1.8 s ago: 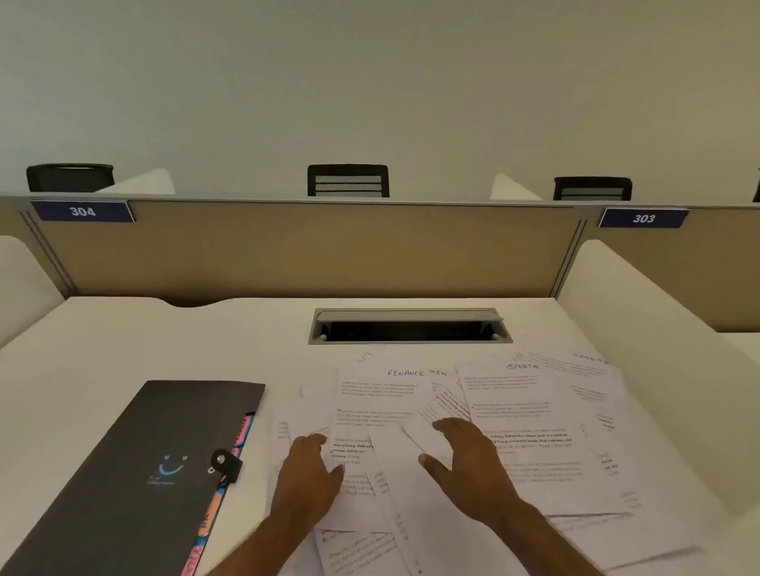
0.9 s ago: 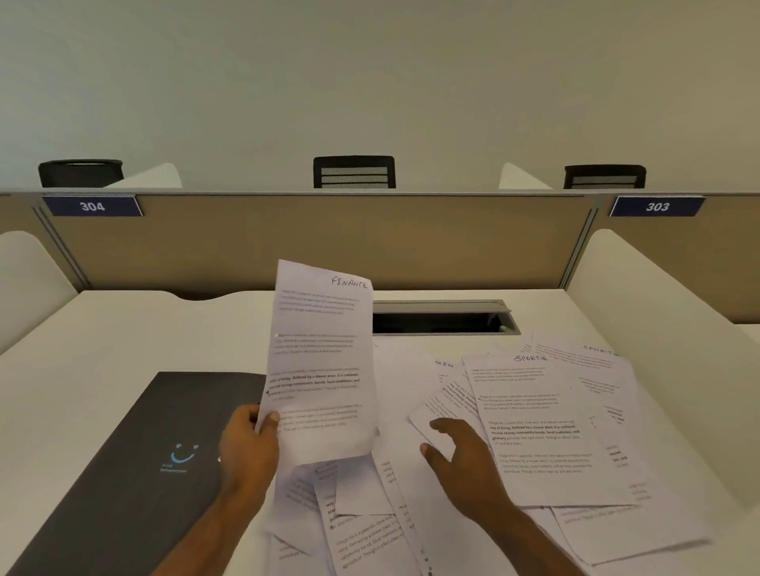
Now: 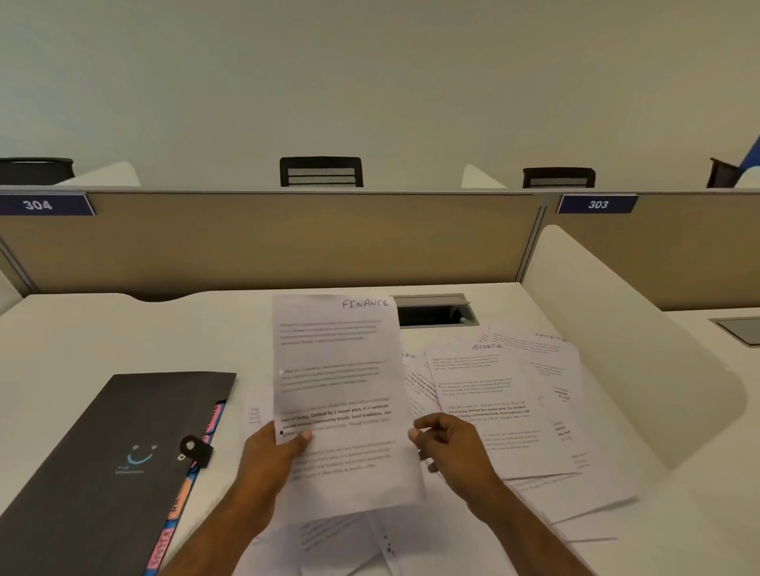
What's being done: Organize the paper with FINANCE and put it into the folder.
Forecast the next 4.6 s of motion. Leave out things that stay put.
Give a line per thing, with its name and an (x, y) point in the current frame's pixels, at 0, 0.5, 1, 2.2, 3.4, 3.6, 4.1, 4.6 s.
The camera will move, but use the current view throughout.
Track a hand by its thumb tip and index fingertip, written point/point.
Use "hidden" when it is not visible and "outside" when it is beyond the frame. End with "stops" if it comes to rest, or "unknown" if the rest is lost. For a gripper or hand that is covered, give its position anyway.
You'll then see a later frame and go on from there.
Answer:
printed sheet marked FINANCE: (342, 404) (319, 408) (301, 396) (289, 410) (317, 423) (322, 423) (325, 418) (342, 421)
printed sheet marked SPORTS: (493, 406) (492, 409) (411, 407) (395, 443) (395, 443) (395, 443) (395, 443) hidden
printed sheet marked SPORTS: (422, 390) (422, 390) (422, 390) (452, 396) (230, 487) stops
printed sheet marked HR: (576, 457) (576, 457) (576, 457) (576, 457) (503, 420) (468, 442) (440, 473) (444, 480)
printed sheet marked HR: hidden hidden hidden hidden (550, 460) (550, 460) (550, 460) (534, 446)
left hand: (309, 431)/(307, 423) (291, 434)/(285, 424) (275, 421)/(268, 409) (260, 436)/(252, 424) (287, 449)/(280, 438) (295, 447)/(285, 436) (296, 442)/(286, 431) (315, 444)/(305, 431)
right hand: (411, 432)/(416, 426) (473, 468)/(476, 446) (422, 466)/(404, 447) (454, 448)/(457, 445) (487, 483)/(487, 486) (434, 473)/(435, 478) (447, 448)/(443, 452) (537, 468)/(570, 464)

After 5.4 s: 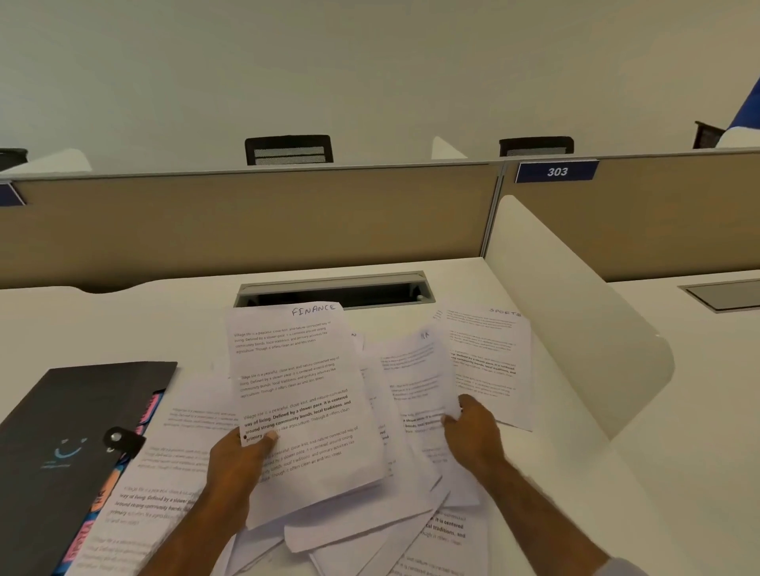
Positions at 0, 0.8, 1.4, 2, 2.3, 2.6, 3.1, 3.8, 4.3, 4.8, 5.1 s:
printed sheet marked FINANCE: (304, 406) (294, 403) (265, 411) (261, 417) (263, 414) (276, 419) (277, 425) (293, 427) (270, 426) (267, 430) (263, 430)
printed sheet marked HR: (422, 398) (425, 425) (425, 425) (425, 425) (425, 425) (425, 425) (430, 411) (453, 382) stops
printed sheet marked SPORTS: (489, 362) (490, 355) (407, 315) (377, 417) (391, 418) (374, 413) (382, 414) (382, 414) (388, 400) (454, 391) (460, 390)
left hand: (274, 429)/(264, 416) (263, 428)/(252, 414) (227, 435)/(226, 421) (226, 442)/(225, 427) (234, 442)/(229, 427) (250, 449)/(242, 434) (251, 452)/(241, 437) (267, 450)/(257, 435) (242, 452)/(233, 436) (239, 454)/(227, 438) (235, 457)/(224, 442)
right hand: (443, 412)/(447, 408) (503, 415)/(514, 408) (436, 347)/(461, 310) (422, 451)/(431, 452) (451, 478)/(451, 466) (411, 467)/(409, 472) (456, 447)/(459, 454) (425, 426)/(440, 418) (452, 411)/(450, 424) (505, 406)/(527, 396) (393, 423)/(418, 409)

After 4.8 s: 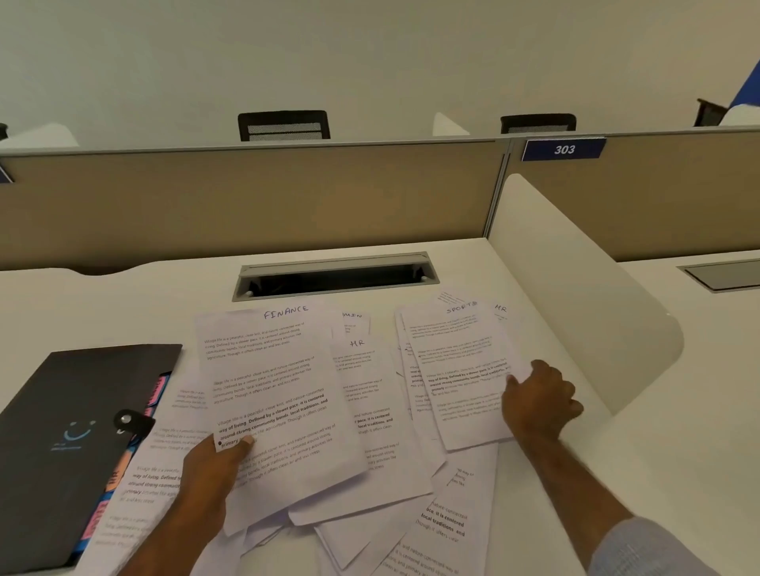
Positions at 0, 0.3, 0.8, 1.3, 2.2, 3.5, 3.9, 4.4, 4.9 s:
printed sheet marked FINANCE: (278, 410) (274, 410) (266, 414) (266, 414) (255, 415) (258, 412) (268, 409) (272, 415) (271, 419)
printed sheet marked HR: (378, 425) (378, 425) (374, 389) (448, 369) (444, 345) stops
printed sheet marked HR: (350, 534) (350, 534) (350, 534) (350, 534) (363, 457) (405, 383) (428, 264) (415, 381) (414, 392)
printed sheet marked FINANCE: hidden hidden hidden hidden hidden (404, 502) (421, 470) stops
left hand: (252, 434)/(238, 419) (248, 437)/(235, 422) (237, 440)/(223, 430) (238, 435)/(223, 427) (226, 441)/(210, 433) (224, 436)/(211, 429) (232, 435)/(221, 425) (235, 438)/(225, 429) (237, 442)/(226, 432)
right hand: (512, 384)/(535, 374) (404, 402)/(427, 388) (423, 398)/(421, 404) (496, 375)/(506, 355) (384, 434)/(400, 420) (467, 369)/(463, 382) (477, 312)/(471, 310) (387, 423)/(400, 424) (449, 405)/(488, 377)

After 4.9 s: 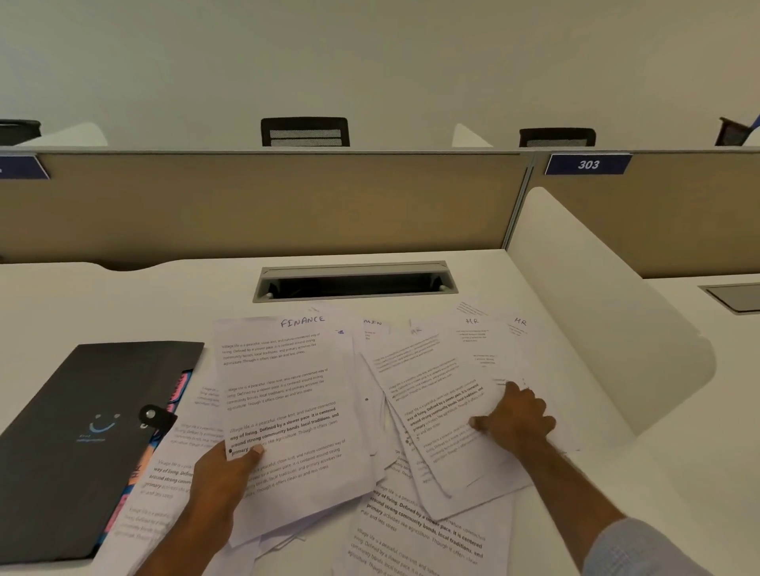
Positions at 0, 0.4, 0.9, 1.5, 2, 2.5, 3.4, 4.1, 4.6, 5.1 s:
printed sheet marked FINANCE: (292, 422) (290, 420) (276, 406) (289, 415) (299, 419) (317, 415) (361, 418) (407, 389) (453, 375) (472, 378)
printed sheet marked SPORTS: (171, 475) (171, 475) (171, 475) (171, 475) (171, 475) (171, 475) (171, 475) (220, 480) (231, 436) (334, 424)
printed sheet marked HR: (433, 401) (471, 353) (378, 381) (378, 397) stops
printed sheet marked FINANCE: (469, 493) (469, 493) (469, 493) (457, 427) (460, 409) (445, 340) (302, 458) (373, 406) (440, 382) (475, 377)
left hand: (259, 443)/(247, 432) (256, 440)/(243, 430) (249, 434)/(238, 423) (262, 438)/(251, 427) (265, 440)/(256, 426) (281, 435)/(274, 420) (317, 445)/(322, 426) (216, 485)/(150, 467) (199, 426)/(201, 421) (305, 419)/(284, 412)
right hand: (469, 417)/(508, 391) (523, 383)/(523, 385) (425, 395)/(421, 397) (474, 413)/(507, 398) (513, 392)/(516, 397) (501, 340)/(501, 337) (403, 407)/(401, 396) (444, 388)/(443, 380) (490, 382)/(492, 376) (511, 387)/(509, 378)

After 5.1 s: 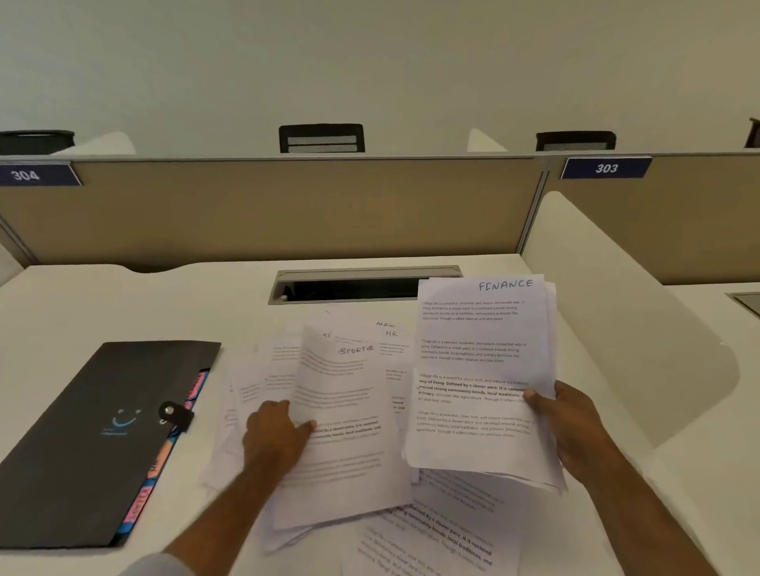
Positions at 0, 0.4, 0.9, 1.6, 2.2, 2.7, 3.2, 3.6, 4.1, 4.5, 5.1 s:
printed sheet marked FINANCE: (483, 382) (483, 380) (492, 352) (460, 378) (461, 385) (456, 384) (451, 370) (458, 371) (451, 378) (446, 377) (451, 383)
printed sheet marked SPORTS: hidden hidden (314, 405) (314, 405) (311, 410) (299, 405) (298, 362) hidden hidden hidden hidden
printed sheet marked SPORTS: (344, 425) (363, 423) (426, 432) (417, 482) stops
printed sheet marked FINANCE: (482, 379) (482, 375) (490, 348) (458, 375) (459, 380) (453, 379) (449, 366) (455, 368) (449, 374) (444, 372) (449, 379)
printed sheet marked HR: hidden hidden hidden hidden hidden hidden (316, 449) (316, 449) (311, 397) (313, 325) (316, 398)
left hand: (317, 420)/(296, 412) (336, 418)/(324, 404) (422, 412)/(419, 383) (311, 437)/(290, 420) (304, 441)/(268, 427) (251, 427)/(251, 432) (251, 391)/(250, 389) (348, 397)/(333, 390) (275, 421)/(259, 415) (286, 388)/(292, 376) (343, 423)/(338, 402)
right hand: (523, 392)/(521, 384) (524, 386)/(523, 379) (529, 366)/(531, 360) (497, 387)/(500, 378) (500, 392)/(502, 383) (495, 389)/(498, 381) (490, 380)/(490, 374) (496, 378)/(497, 374) (490, 383)/(491, 377) (485, 382)/(485, 373) (489, 388)/(490, 379)

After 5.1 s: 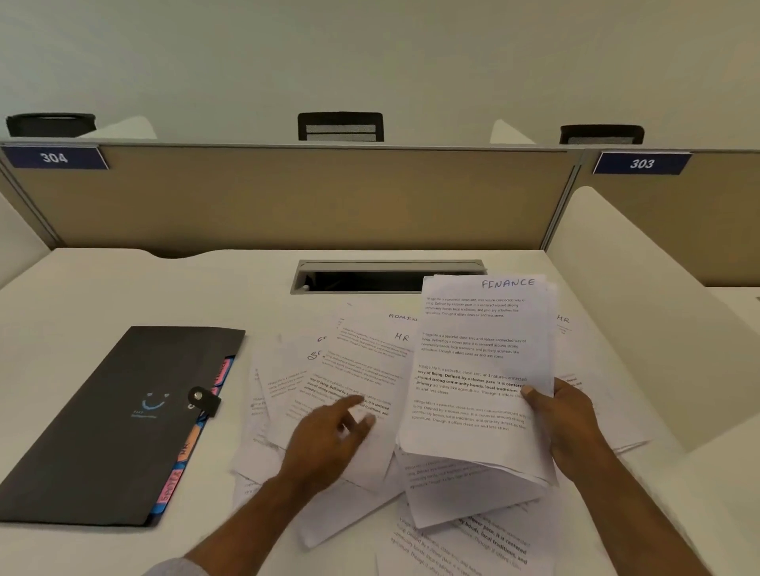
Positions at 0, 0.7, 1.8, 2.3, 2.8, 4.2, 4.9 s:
printed sheet marked FINANCE: (481, 380) (488, 381) (472, 380) (477, 383) (456, 379) (416, 393) (444, 385)
printed sheet marked FINANCE: (479, 375) (485, 376) (469, 376) (475, 378) (453, 376) (416, 391) (443, 383)
printed sheet marked HR: (347, 390) (359, 378) hidden hidden hidden (488, 355) hidden
printed sheet marked SPORTS: (344, 505) (344, 505) (338, 437) (306, 428) stops
printed sheet marked FINANCE: hidden hidden (267, 379) (273, 365) (247, 393) (404, 391) (439, 379)
left hand: (374, 416)/(366, 395) (308, 396)/(310, 395) (293, 412)/(297, 416) (265, 375)/(265, 403) (250, 411)/(245, 399) (368, 413)/(365, 392) (265, 420)/(254, 404)
right hand: (521, 386)/(522, 377) (528, 387)/(528, 379) (514, 388)/(513, 379) (519, 389)/(519, 380) (497, 385)/(496, 378) (449, 385)/(445, 394) (483, 392)/(478, 379)

